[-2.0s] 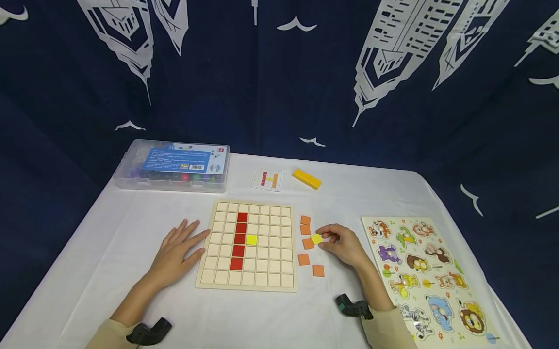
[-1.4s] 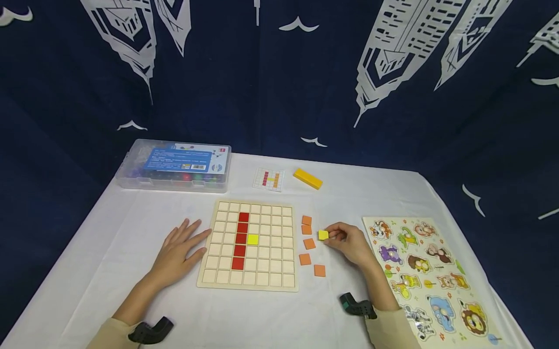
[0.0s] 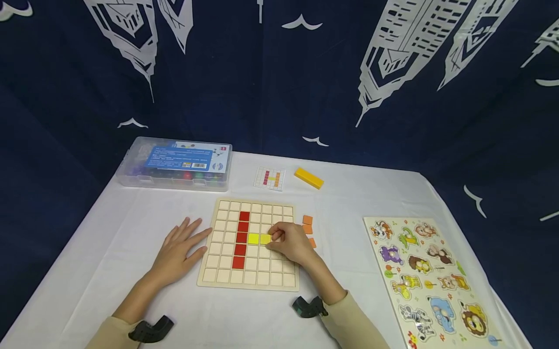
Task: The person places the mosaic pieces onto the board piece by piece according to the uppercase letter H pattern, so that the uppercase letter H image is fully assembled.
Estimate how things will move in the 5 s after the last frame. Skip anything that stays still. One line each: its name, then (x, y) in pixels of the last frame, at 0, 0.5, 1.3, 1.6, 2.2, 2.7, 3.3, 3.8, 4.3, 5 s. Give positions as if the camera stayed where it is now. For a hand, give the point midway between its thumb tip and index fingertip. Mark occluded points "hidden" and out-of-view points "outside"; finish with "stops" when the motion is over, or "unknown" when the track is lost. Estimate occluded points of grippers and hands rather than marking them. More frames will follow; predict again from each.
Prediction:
orange square tile: (307, 219) (307, 219) (307, 219) (307, 219) (307, 220) (308, 219) (310, 213) (278, 214) (278, 219) (277, 219)
right hand: (274, 240) (311, 212) (319, 219) (318, 221) (318, 221) (318, 221) (317, 215) (288, 215) (287, 220) (296, 223)

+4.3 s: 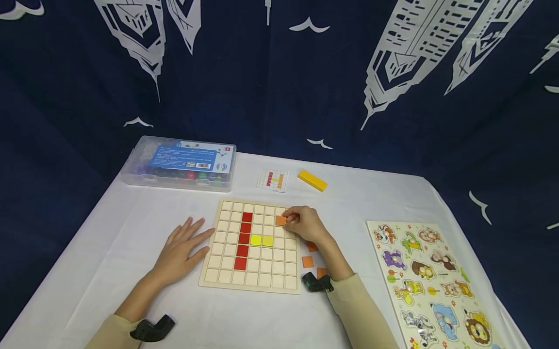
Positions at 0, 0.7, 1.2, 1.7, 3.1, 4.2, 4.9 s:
orange square tile: (309, 232) (309, 232) (309, 232) (309, 232) (308, 232) (287, 224) (280, 230)
right hand: (290, 222) (298, 225) (299, 224) (319, 222) (318, 231) (298, 226) (289, 232)

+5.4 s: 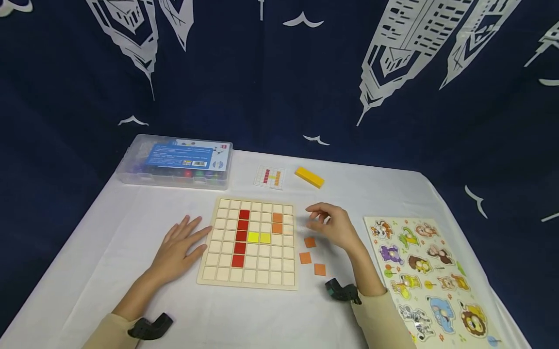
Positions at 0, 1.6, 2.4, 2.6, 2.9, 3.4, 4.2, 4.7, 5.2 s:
orange square tile: (310, 241) (309, 243) (319, 229) (307, 227) (286, 233) (278, 238) stops
right hand: (312, 219) (319, 241) (326, 232) (316, 230) (296, 235) (285, 241) (323, 243) (318, 254) (315, 256)

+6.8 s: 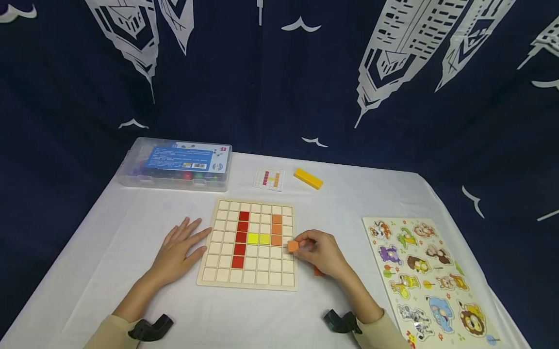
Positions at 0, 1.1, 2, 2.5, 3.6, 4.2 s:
orange square tile: (293, 246) (276, 251) stops
orange square tile: (318, 272) (318, 272) (318, 272) (319, 269) (322, 261) (279, 259)
right hand: (300, 248) (322, 256) (328, 267) (327, 270) (329, 264) (288, 261)

